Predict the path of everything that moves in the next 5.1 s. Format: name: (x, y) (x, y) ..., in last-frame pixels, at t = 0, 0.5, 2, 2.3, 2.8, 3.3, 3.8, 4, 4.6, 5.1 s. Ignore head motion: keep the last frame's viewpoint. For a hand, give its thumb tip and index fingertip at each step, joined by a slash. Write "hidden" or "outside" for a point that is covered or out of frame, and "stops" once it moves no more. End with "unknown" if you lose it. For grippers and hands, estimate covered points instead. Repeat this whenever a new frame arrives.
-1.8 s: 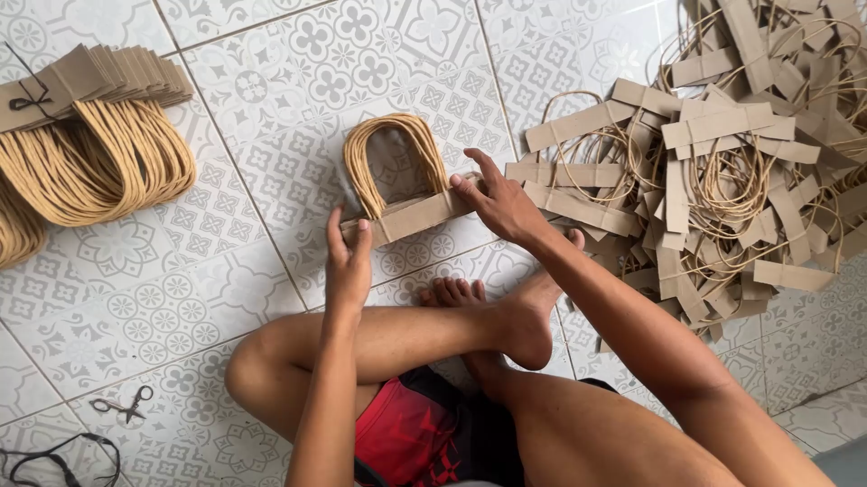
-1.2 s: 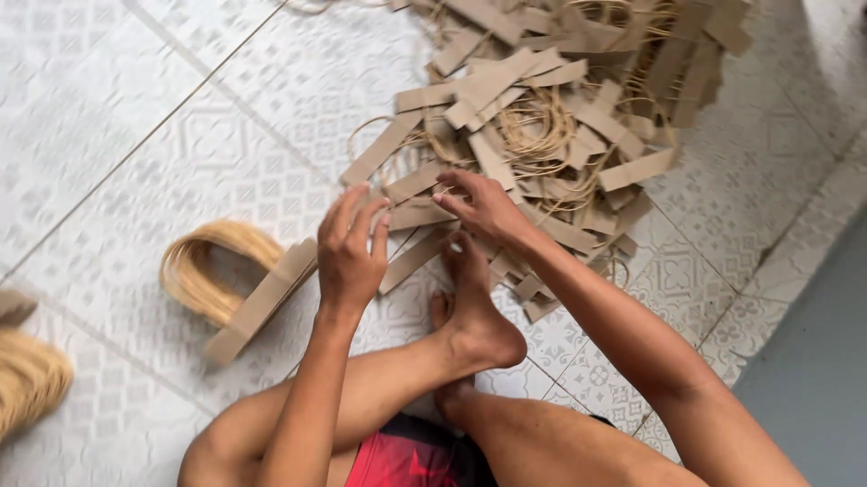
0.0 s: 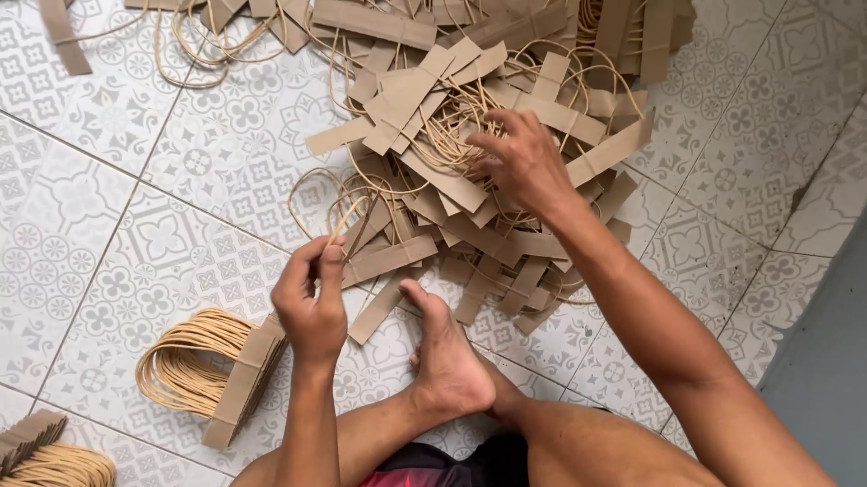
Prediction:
small bunch of paper bag handles: (349, 230) (341, 241) (360, 181) (332, 190) (401, 239) (419, 240) (423, 233) (412, 229) (400, 237) (418, 266)
left hand: (334, 245)/(339, 238) (302, 245)/(315, 235) (363, 193)/(383, 182) (360, 236)/(378, 223) (384, 253)/(424, 279) (441, 288)/(472, 331) (385, 271)/(414, 302) (337, 268)/(355, 321) (318, 254)/(335, 292) (380, 230)/(389, 265)
right hand: (482, 161)/(469, 141) (481, 158)/(480, 144) (384, 222)/(370, 204) (393, 189)/(415, 94) (374, 200)/(378, 130) (375, 191)/(399, 130) (400, 163)/(418, 139) (370, 191)/(402, 142) (404, 155)/(394, 175) (401, 202)/(395, 245)

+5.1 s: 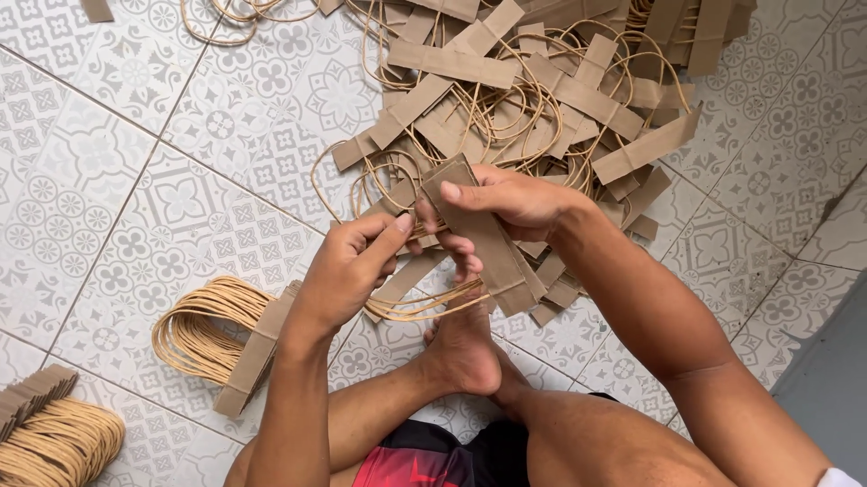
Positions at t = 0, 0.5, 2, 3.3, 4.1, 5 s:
small bunch of paper bag handles: (447, 253) (424, 242) (356, 199) (377, 188) (355, 211) (379, 208)
left hand: (412, 213)/(417, 250) (337, 226)/(339, 273) (268, 210)/(299, 237) (383, 191)/(397, 172) (347, 195)/(360, 200) (390, 207)/(413, 202)
right hand: (438, 185)/(427, 230) (423, 146)/(399, 205) (455, 183)/(449, 159) (423, 198)/(429, 187) (398, 286)/(370, 219) (382, 249)/(383, 244)

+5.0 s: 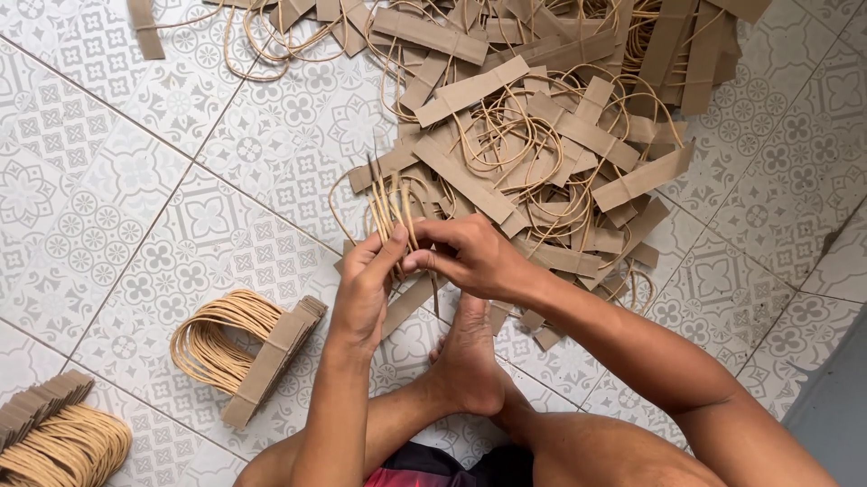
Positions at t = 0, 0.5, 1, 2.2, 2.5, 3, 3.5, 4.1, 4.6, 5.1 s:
small bunch of paper bag handles: (393, 223) (374, 230) (383, 224) (459, 243) (431, 253) (390, 230) (352, 228) (371, 211) (392, 207) (378, 205)
pair of twine handles with cardboard strips: hidden hidden hidden hidden hidden hidden (518, 57) (498, 160) (487, 176) (482, 194)
left hand: (402, 223)/(424, 219) (376, 224)/(400, 243) (382, 239)/(405, 265) (447, 277)/(465, 327) (392, 271)/(405, 318) (345, 232)/(355, 277) (354, 218)/(379, 232) (431, 238)/(399, 207) (416, 226)/(414, 215) (424, 234)/(416, 230)
right hand: (394, 260)/(395, 256) (412, 274)/(410, 267) (431, 224)/(446, 209) (431, 181)/(443, 161) (409, 234)/(414, 176) (490, 183)/(498, 174) (562, 72)/(563, 67) (534, 123)/(516, 132) (543, 117)/(520, 126) (494, 155)/(488, 161)

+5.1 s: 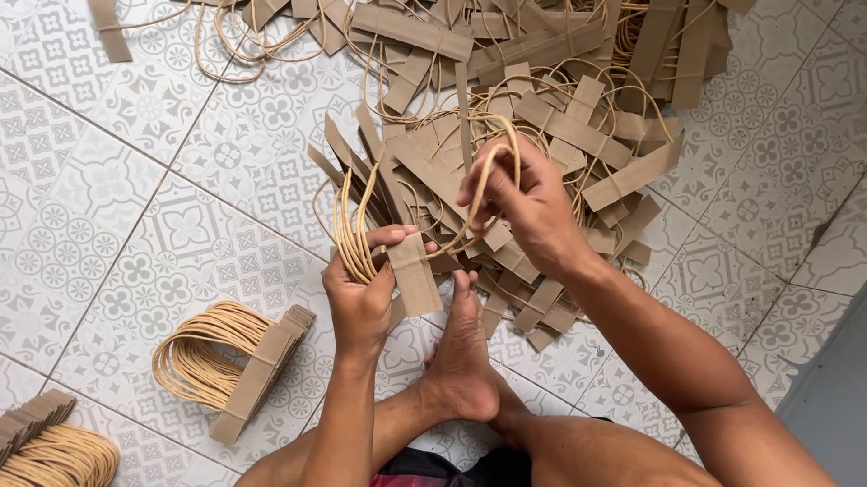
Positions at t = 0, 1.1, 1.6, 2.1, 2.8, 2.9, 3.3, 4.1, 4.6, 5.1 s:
small bunch of paper bag handles: (359, 216) (372, 225) (357, 247) (354, 231) (357, 230) (363, 230) (363, 227) (437, 273) (446, 275) (441, 257)
pair of twine handles with cardboard strips: (467, 203) (449, 204) (445, 155) (455, 189) (423, 219) hidden hidden hidden hidden hidden
left hand: (409, 245)/(400, 241) (366, 223)/(380, 230) (316, 217)/(353, 203) (349, 219)/(388, 208) (377, 232)/(402, 222) (390, 233)/(418, 223) (390, 236)/(413, 240) (482, 303)/(484, 340) (498, 306)/(490, 355) (439, 279)/(447, 348)
right hand: (478, 163)/(472, 168) (430, 263)/(426, 262) (446, 228)/(440, 214) (419, 255)/(420, 244) (429, 229)/(429, 210) (411, 252)/(409, 235) (413, 231)/(404, 233) (398, 276)/(423, 153) (398, 254)/(400, 181) (407, 215)/(425, 171)

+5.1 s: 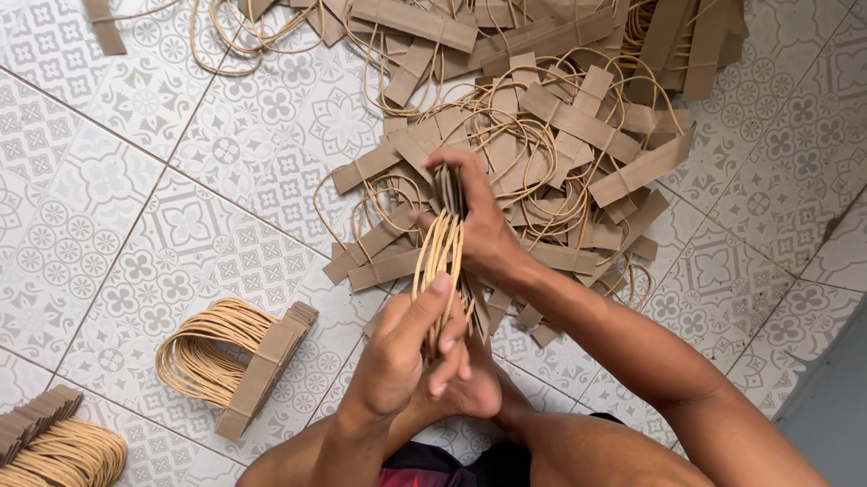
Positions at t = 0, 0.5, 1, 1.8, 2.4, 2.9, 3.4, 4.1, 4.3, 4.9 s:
small bunch of paper bag handles: (444, 257) (429, 262) (444, 256) (421, 239) (399, 227) (369, 235) (377, 243) (392, 238) (422, 210) (414, 207)
left hand: (442, 281)/(450, 352) (350, 244)/(342, 303) (373, 232)/(380, 279) (348, 225)/(346, 266) (336, 211)/(351, 245) (353, 216)/(377, 221) (357, 222)/(381, 227) (395, 219)/(419, 216) (448, 213)/(455, 202) (450, 203)/(452, 190)
right hand: (409, 214)/(428, 168) (455, 183)/(441, 149) (483, 156)/(455, 186) (437, 224)/(436, 222) (484, 171)/(482, 152) (529, 126)/(526, 123) (512, 137)/(525, 119) (511, 151)/(510, 154) (453, 203)/(454, 191) (448, 204)/(466, 230)

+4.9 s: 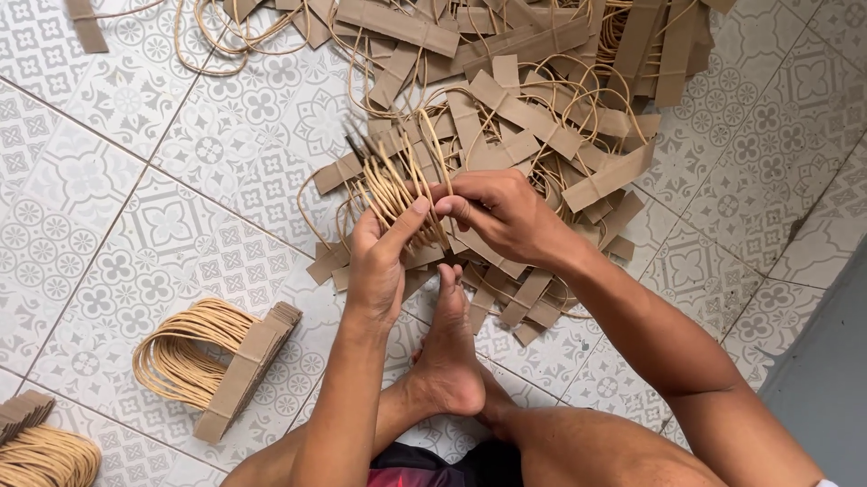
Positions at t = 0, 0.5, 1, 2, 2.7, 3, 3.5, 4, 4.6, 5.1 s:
small bunch of paper bag handles: (400, 200) (390, 208) (360, 207) (416, 234) (415, 242) (414, 247) (402, 251) (384, 241) (396, 239) (408, 235)
left hand: (435, 196)/(437, 185) (425, 220)/(432, 204) (417, 225)/(385, 197) (404, 228)/(402, 215) (402, 232)/(407, 216) (401, 236)/(418, 224) (371, 225)/(382, 213) (374, 221)/(375, 205) (386, 232)/(401, 219) (402, 250)/(423, 246)
right hand: (433, 197)/(451, 224) (412, 250)/(425, 254) (396, 264)/(395, 245) (400, 209)/(446, 122) (393, 210)/(408, 161) (393, 208)/(408, 167) (384, 238)/(405, 175) (376, 255)/(407, 169) (393, 239)/(400, 252) (380, 246)/(445, 136)

